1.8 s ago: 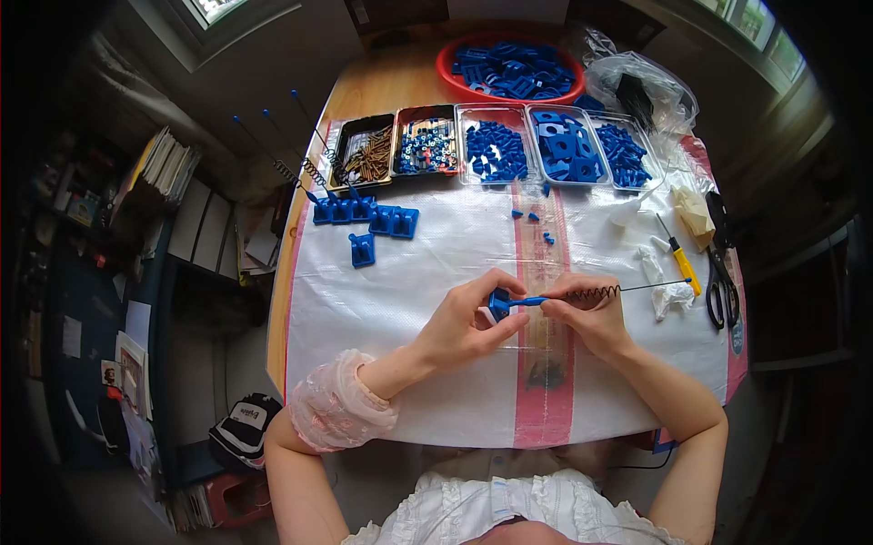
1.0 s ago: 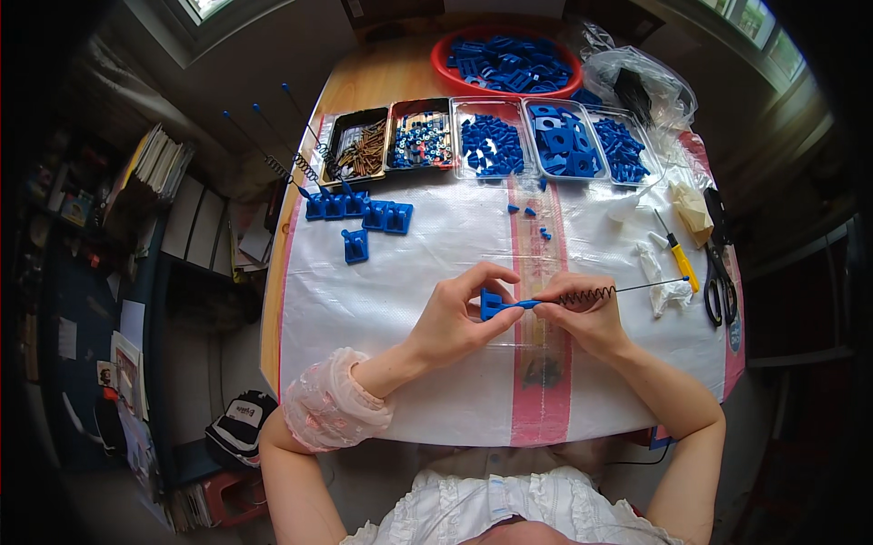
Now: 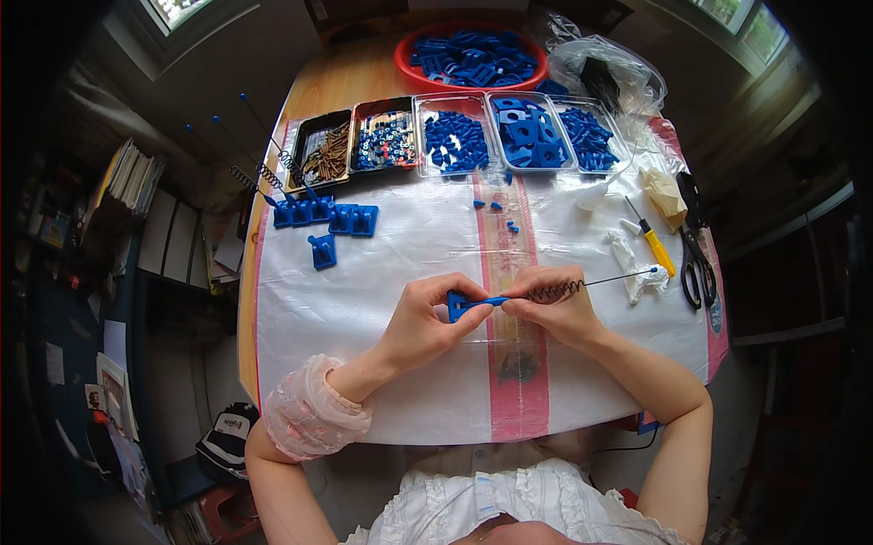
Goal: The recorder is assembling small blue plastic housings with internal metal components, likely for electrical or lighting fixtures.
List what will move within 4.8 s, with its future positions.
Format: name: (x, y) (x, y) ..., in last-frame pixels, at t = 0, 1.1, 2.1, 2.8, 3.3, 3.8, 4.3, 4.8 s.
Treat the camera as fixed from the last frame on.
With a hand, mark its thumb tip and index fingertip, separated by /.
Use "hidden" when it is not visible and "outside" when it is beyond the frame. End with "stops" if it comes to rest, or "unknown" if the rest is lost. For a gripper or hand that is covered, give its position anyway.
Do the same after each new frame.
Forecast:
blue plastic square base: (458, 305) (457, 321) (455, 296) (448, 292) (449, 298) (463, 315) (478, 300) (470, 297)
black coiled wire rod with blue ends: (566, 286) (567, 308) (566, 287) (559, 283) (560, 283) (569, 289) (578, 275) (575, 281)
left hand: (484, 311)/(485, 302) (482, 320)/(482, 310) (486, 304)/(484, 302) (479, 300)/(475, 299) (480, 304)/(478, 299) (485, 310)/(486, 299) (501, 295)/(500, 283) (497, 301)/(492, 291)
right hand: (507, 306)/(503, 298) (507, 323)/(504, 314) (502, 302)/(500, 300) (496, 300)/(492, 296) (498, 302)/(495, 298) (507, 307)/(503, 299) (519, 293)/(516, 286) (513, 297)/(510, 290)

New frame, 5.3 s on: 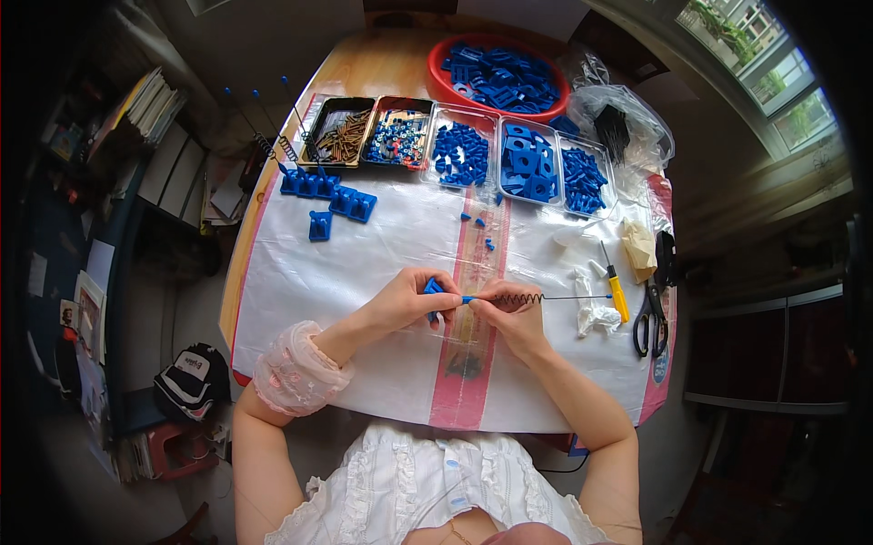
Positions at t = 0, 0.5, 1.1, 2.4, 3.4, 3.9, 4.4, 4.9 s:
black coiled wire rod with blue ends: (532, 298) (531, 303) (530, 305) (532, 318) (531, 313) stops
left hand: (459, 299)/(458, 302) (457, 301)/(456, 305) (458, 304)/(457, 307) (458, 318)/(459, 310) stops

